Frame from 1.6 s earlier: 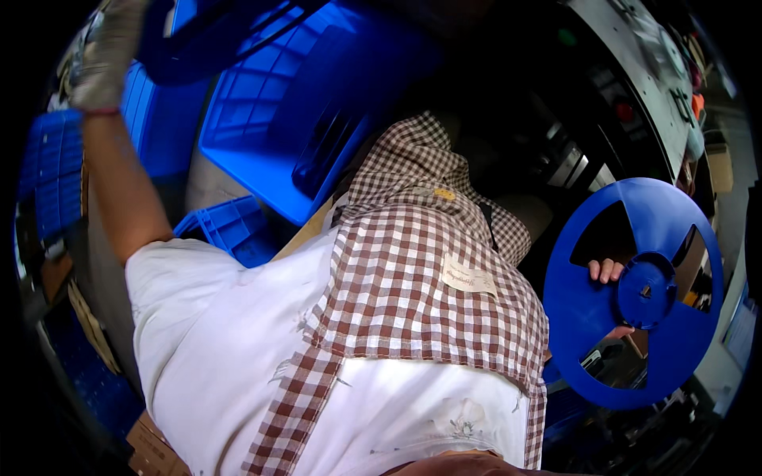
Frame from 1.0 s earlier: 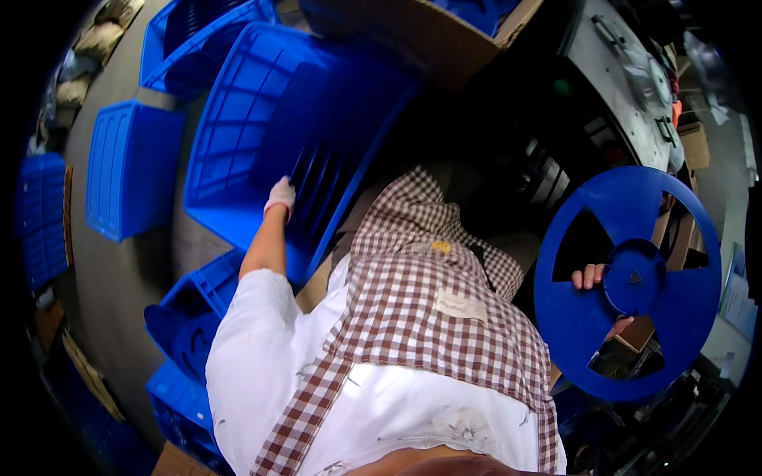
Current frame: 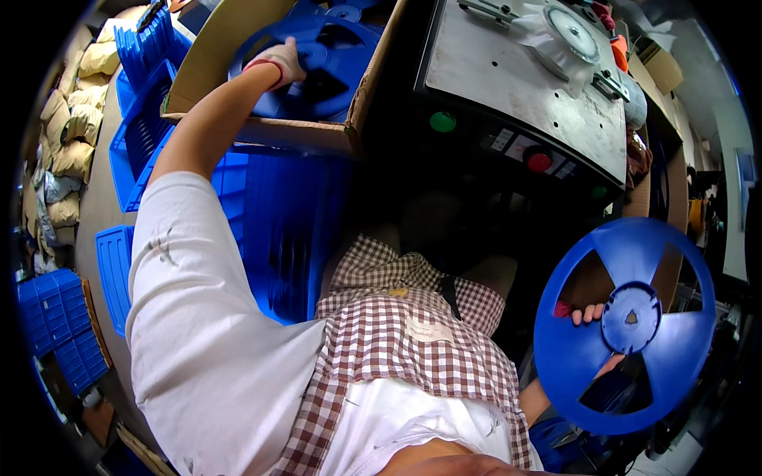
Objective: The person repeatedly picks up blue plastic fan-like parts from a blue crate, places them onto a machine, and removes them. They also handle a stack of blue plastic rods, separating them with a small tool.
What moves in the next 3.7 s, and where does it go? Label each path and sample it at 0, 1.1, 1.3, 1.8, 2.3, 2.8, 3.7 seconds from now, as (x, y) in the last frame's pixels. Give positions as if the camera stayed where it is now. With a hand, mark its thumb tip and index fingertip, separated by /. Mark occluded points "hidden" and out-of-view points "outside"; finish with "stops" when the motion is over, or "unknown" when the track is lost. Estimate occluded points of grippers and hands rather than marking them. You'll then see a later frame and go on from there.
blue plastic reel half: (631, 318) (521, 149) (530, 151) (511, 144) (549, 42) (546, 30) outside
blue plastic reel half: (310, 57) (425, 147) (435, 151) (437, 135) (531, 64) (531, 53) (480, 6)
left hand: (299, 72)/(289, 43) (474, 175)/(482, 146) (479, 185)/(483, 159) (496, 179)/(483, 121) (470, 2)/outside (446, 2)/outside (365, 71)/(353, 37)
right hand: (625, 356)/(613, 307) (502, 168)/(512, 121) (505, 172)/(512, 124) (522, 178)/(531, 125) (581, 74)/(586, 39) (555, 23)/(572, 7) (539, 107)/(565, 99)

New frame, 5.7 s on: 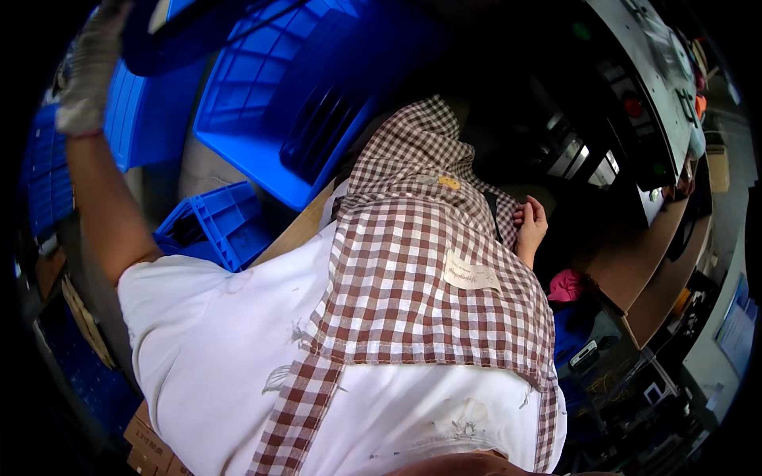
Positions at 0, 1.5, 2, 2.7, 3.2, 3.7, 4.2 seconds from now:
blue plastic reel half: hidden hidden hidden (593, 73) (510, 97) (589, 92) (578, 101)
blue plastic reel half: hidden (718, 181) (720, 163) (735, 218) (608, 116) (629, 153) (637, 149)
left hand: (166, 5)/outside outside unknown
right hand: (529, 204)/(527, 197) (716, 242)/(719, 236) (711, 158)/(717, 157) unknown

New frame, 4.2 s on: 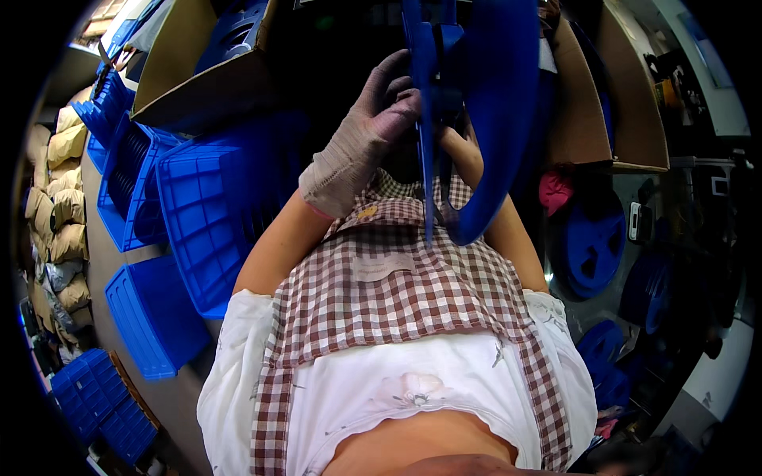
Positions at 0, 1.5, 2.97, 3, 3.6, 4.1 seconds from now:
blue plastic reel half: (423, 83) (357, 107) outside outside outside outside
blue plastic reel half: (488, 83) (446, 93) outside outside outside outside
left hand: (421, 96)/(400, 57) (406, 109)/(388, 71) unknown
right hand: (426, 126)/(449, 63) (424, 93)/(425, 57) unknown

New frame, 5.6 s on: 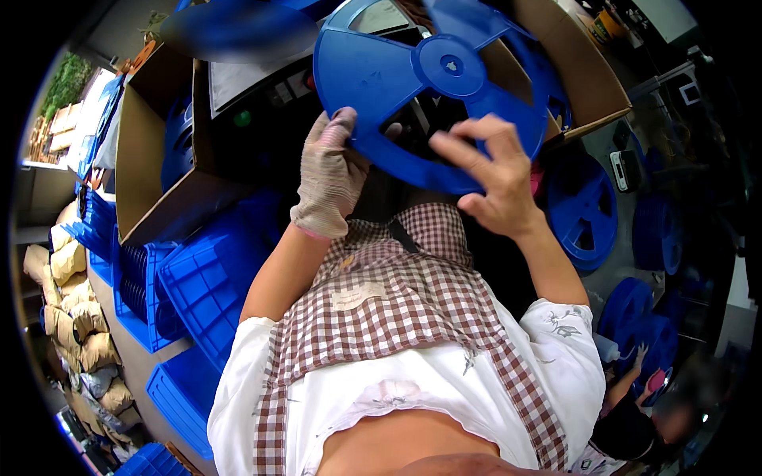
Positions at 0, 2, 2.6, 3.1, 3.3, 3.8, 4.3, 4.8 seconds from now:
blue plastic reel half: (256, 26) hidden (225, 283) hidden hidden hidden hidden hidden
blue plastic reel half: (252, 10) hidden (234, 281) hidden hidden hidden hidden hidden
blue plastic reel half: (450, 64) (588, 147) (519, 126) (457, 97) (450, 116) (436, 126) (642, 174) (649, 193)
right hand: (452, 188)/(455, 122) (569, 186)/(585, 161) (509, 162)/(550, 125) (470, 151)/(492, 85) (464, 156)/(487, 95) (456, 170)/(472, 104) (636, 211)/(613, 177) (641, 226)/(615, 197)

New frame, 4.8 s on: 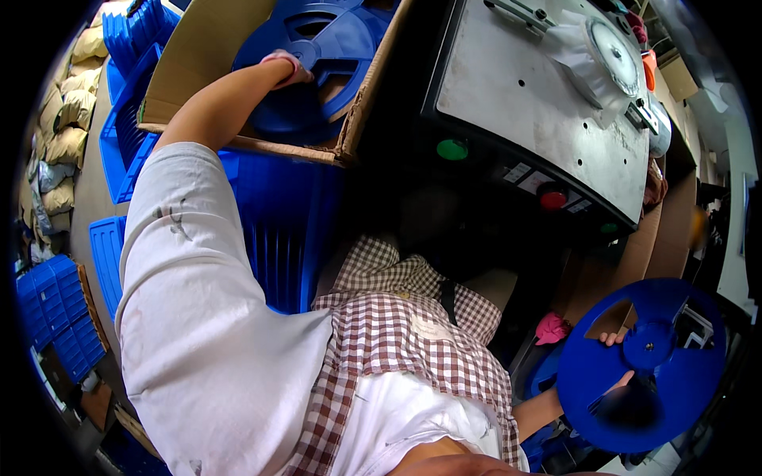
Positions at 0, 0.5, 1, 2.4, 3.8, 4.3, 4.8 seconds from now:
blue plastic reel half: (650, 346) (644, 297) (526, 230) (496, 178) (589, 72) (609, 73) (619, 70)
blue plastic reel half: (304, 56) (384, 1) (522, 190) (448, 166) (566, 88) (599, 89) (607, 83)
left hand: (304, 78)/(277, 61) (376, 4)/outside (471, 178)/(548, 153) (490, 184)/(482, 142) (525, 35)/(534, 34) (552, 38)/(567, 31) (509, 86)/(511, 41)
right hand: (632, 368)/(626, 339) (628, 325)/(618, 294) (562, 251)/(549, 230) (522, 187)/(531, 157) (603, 90)/(615, 72) (610, 69)/(627, 56) (663, 147)/(672, 134)

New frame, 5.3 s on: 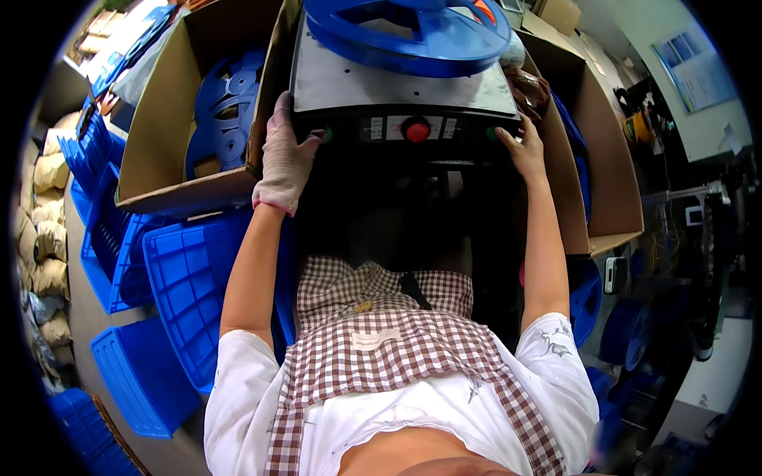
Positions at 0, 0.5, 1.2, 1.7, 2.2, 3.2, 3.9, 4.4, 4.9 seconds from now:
blue plastic reel half: (408, 10) (408, 10) (408, 10) (336, 59) hidden hidden hidden hidden hidden
blue plastic reel half: (406, 33) (406, 33) (406, 33) (342, 77) hidden hidden hidden hidden hidden
blue plastic reel half: hidden (585, 88) (639, 97) (611, 131) (628, 170) (404, 217) (580, 243) (622, 278) (590, 221)
blue plastic reel half: hidden hidden hidden hidden hidden hidden (210, 160) (198, 155) (161, 141)
left hand: (316, 132)/(288, 91) (259, 134)/(249, 102) (251, 95)/(262, 81) (256, 59)/(268, 51) unknown
right hand: (498, 129)/(513, 113) (610, 108)/(612, 103) (659, 121)/(661, 121) (681, 224)/(670, 210) (688, 274)/(683, 260) (449, 341)/(430, 286) (591, 278)/(563, 246) (617, 316)/(599, 276) (596, 262)/(567, 219)

